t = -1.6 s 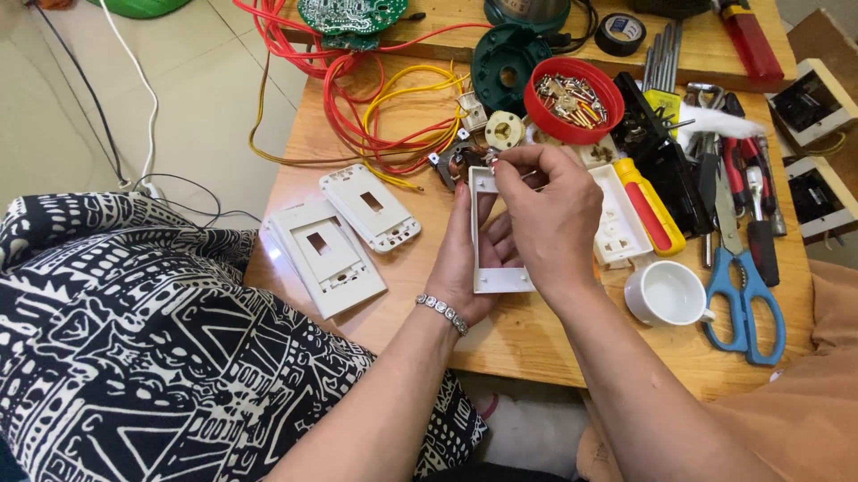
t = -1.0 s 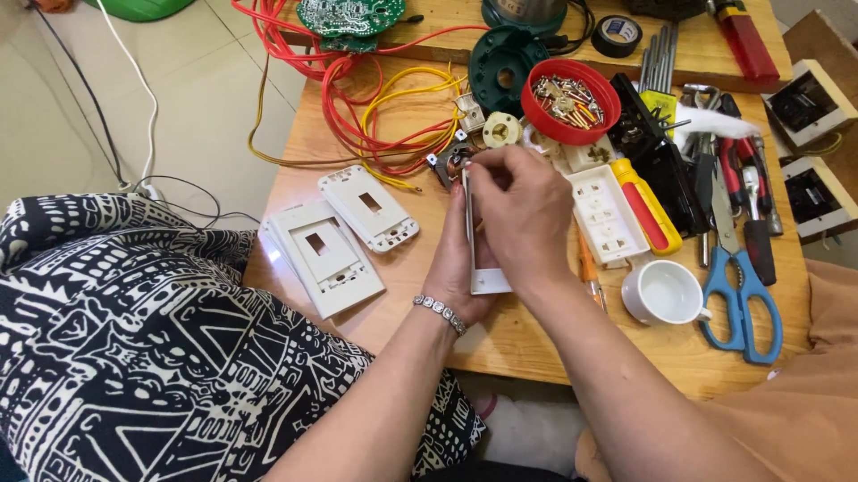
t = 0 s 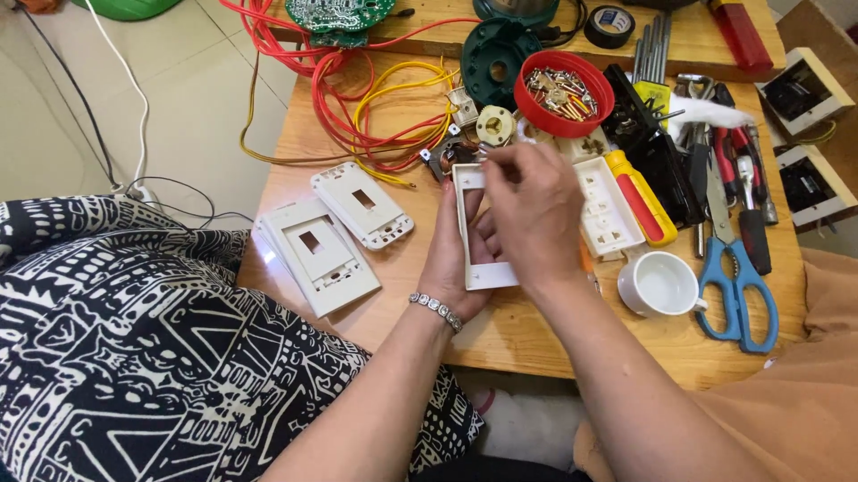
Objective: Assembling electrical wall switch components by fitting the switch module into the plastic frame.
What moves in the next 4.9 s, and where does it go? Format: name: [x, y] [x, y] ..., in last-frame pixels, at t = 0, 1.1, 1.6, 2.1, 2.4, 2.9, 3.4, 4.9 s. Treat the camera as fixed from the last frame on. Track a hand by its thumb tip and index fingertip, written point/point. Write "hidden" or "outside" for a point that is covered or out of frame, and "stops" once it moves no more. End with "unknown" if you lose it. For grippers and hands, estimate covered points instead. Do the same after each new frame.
small cotton wad: [483, 159] [517, 171] [502, 173] [499, 172] [502, 192] [503, 206] [504, 210] [512, 188]
left hand: [447, 181]/[493, 175] [437, 176]/[479, 168] [460, 179]/[488, 176] [484, 178]/[495, 171] [478, 179]/[493, 176] [476, 181]/[492, 178] [473, 177]/[493, 176] [487, 179]/[503, 179]
right hand: [488, 166]/[489, 163] [527, 177]/[525, 170] [513, 180]/[515, 172] [504, 180]/[505, 171] [511, 197]/[507, 191] [509, 214]/[508, 211] [510, 218]/[507, 210] [520, 195]/[515, 185]

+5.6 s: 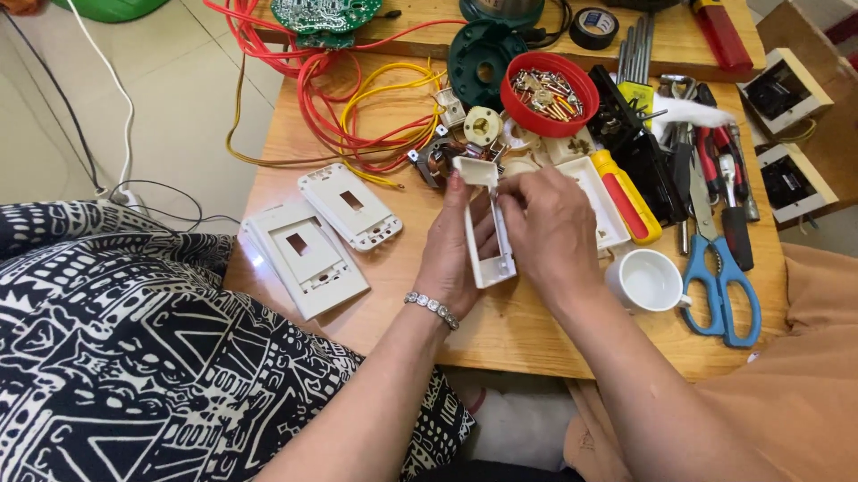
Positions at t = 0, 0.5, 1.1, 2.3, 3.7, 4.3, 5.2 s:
small cotton wad: [496, 193] [475, 179] [447, 187] [447, 195] [450, 211] [455, 198] [448, 250]
left hand: [455, 178]/[481, 175] [429, 177]/[468, 168] [428, 176]/[475, 187] [431, 185]/[473, 183] [433, 183]/[480, 189] [435, 180]/[479, 196] [423, 174]/[474, 163]
right hand: [502, 201]/[501, 194] [484, 185]/[486, 180] [453, 193]/[452, 186] [453, 198]/[454, 193] [453, 216]/[456, 212] [467, 204]/[457, 196] [451, 258]/[451, 249]

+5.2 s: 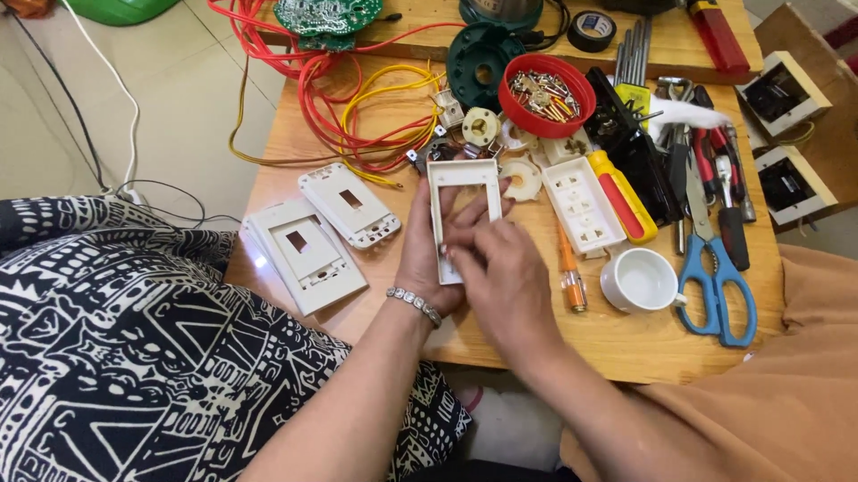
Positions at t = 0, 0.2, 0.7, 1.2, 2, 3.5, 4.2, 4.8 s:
white rectangular plastic switch frame: [466, 221] [475, 223] [473, 221] [476, 223] [471, 211] [462, 207] stops
small cotton wad: [445, 248] [450, 240] [445, 216] [447, 208] [445, 226] [483, 246] [464, 262] [481, 252]
left hand: [420, 172]/[471, 162] [429, 175]/[477, 165] [426, 173]/[474, 168] [427, 183]/[474, 183] [424, 176]/[482, 163] [411, 172]/[468, 160] stops
right hand: [448, 255]/[448, 247] [453, 243]/[454, 241] [451, 216]/[454, 212] [453, 210]/[457, 203] [448, 227]/[456, 223] [486, 248]/[492, 241] [469, 265]/[472, 262] [489, 258]/[492, 253]

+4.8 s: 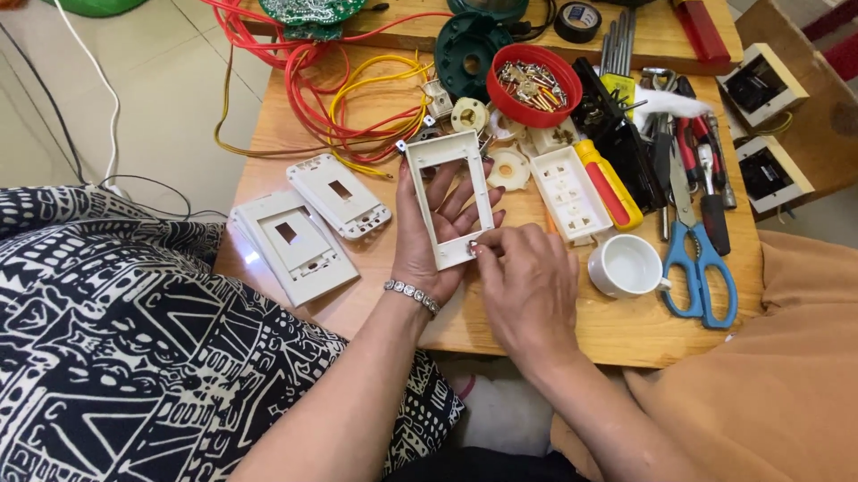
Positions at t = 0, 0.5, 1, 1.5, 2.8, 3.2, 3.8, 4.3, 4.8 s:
small cotton wad: [473, 246] [474, 243] [438, 233] [456, 257] [488, 228] [488, 228] [484, 215] [484, 214] [480, 206]
right hand: [481, 252]/[484, 247] [482, 245]/[484, 242] [441, 239]/[448, 234] [461, 263]/[464, 257] [493, 229]/[495, 224] [495, 228]/[492, 221] [489, 213]/[488, 209] stops

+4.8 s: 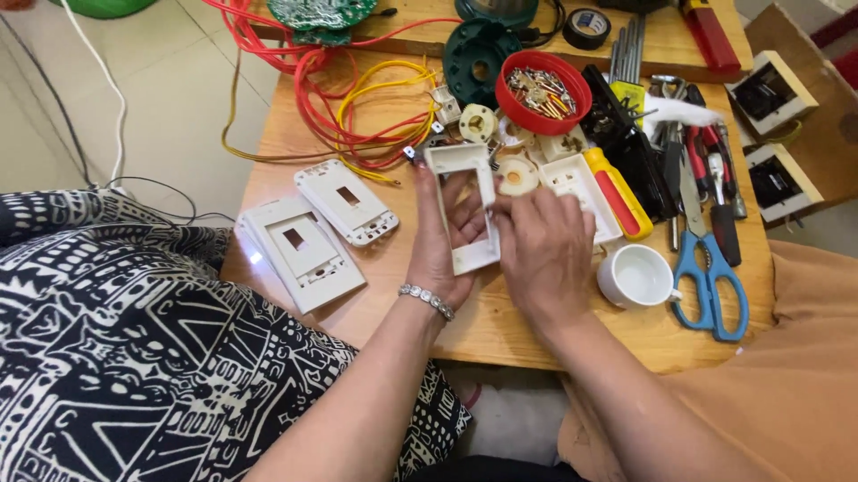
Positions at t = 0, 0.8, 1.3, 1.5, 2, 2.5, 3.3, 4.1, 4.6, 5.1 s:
white rectangular plastic switch frame: [463, 209] [473, 213] [472, 213] [463, 212] [465, 212] [471, 212] [466, 214] [477, 218] [478, 220] [488, 222]
small cotton wad: [489, 212] [491, 179] [490, 162] [487, 198] [486, 184] [478, 157] [473, 168] [456, 186] [455, 185] [497, 185]
left hand: [414, 170]/[472, 163] [430, 173]/[478, 171] [428, 175]/[477, 170] [418, 175]/[469, 168] [419, 173]/[474, 171] [426, 170]/[478, 168] [422, 175]/[474, 172] [434, 182]/[474, 182] [436, 187]/[467, 184] [455, 177]/[481, 177]
right hand: [496, 215]/[497, 209] [499, 179]/[502, 173] [496, 166]/[501, 158] [492, 201]/[497, 195] [488, 189]/[495, 184] [484, 158]/[485, 155] [477, 172]/[483, 167] [459, 189]/[457, 182] [461, 189]/[460, 183] [502, 190]/[505, 187]

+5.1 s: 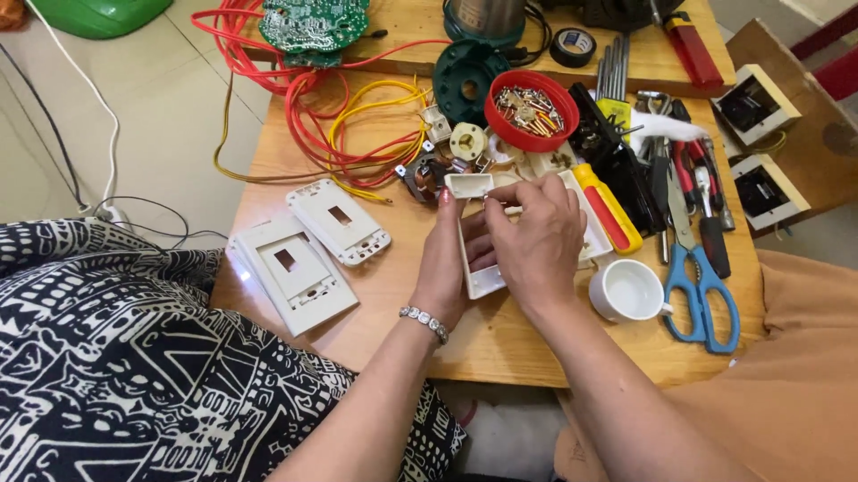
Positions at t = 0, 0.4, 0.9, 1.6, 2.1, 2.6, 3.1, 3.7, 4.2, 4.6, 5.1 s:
white rectangular plastic switch frame: [479, 234] [484, 233] [478, 230] [437, 206] [450, 210] [451, 211] [457, 212] [457, 216] [463, 214] [461, 215] [453, 214]
small cotton wad: [485, 198] [484, 197] [480, 208] [457, 239] [456, 246] [461, 246] [466, 243] [460, 248] [460, 248] [465, 241] [454, 247]
left hand: [444, 191]/[471, 190] [456, 191]/[486, 198] [453, 197]/[459, 185] [398, 174]/[425, 157] [418, 181]/[446, 168] [420, 182]/[447, 170] [430, 181]/[454, 171] [430, 182]/[458, 174] [432, 184]/[462, 179] [430, 181]/[460, 173] [422, 180]/[452, 165]
right hand: [491, 203]/[494, 200] [489, 202]/[494, 202] [485, 213]/[489, 208] [466, 240]/[464, 235] [462, 249]/[454, 242] [467, 250]/[460, 242] [474, 246]/[468, 237] [466, 254]/[457, 244] [467, 254]/[459, 245] [475, 247]/[474, 238] [459, 253]/[453, 244]

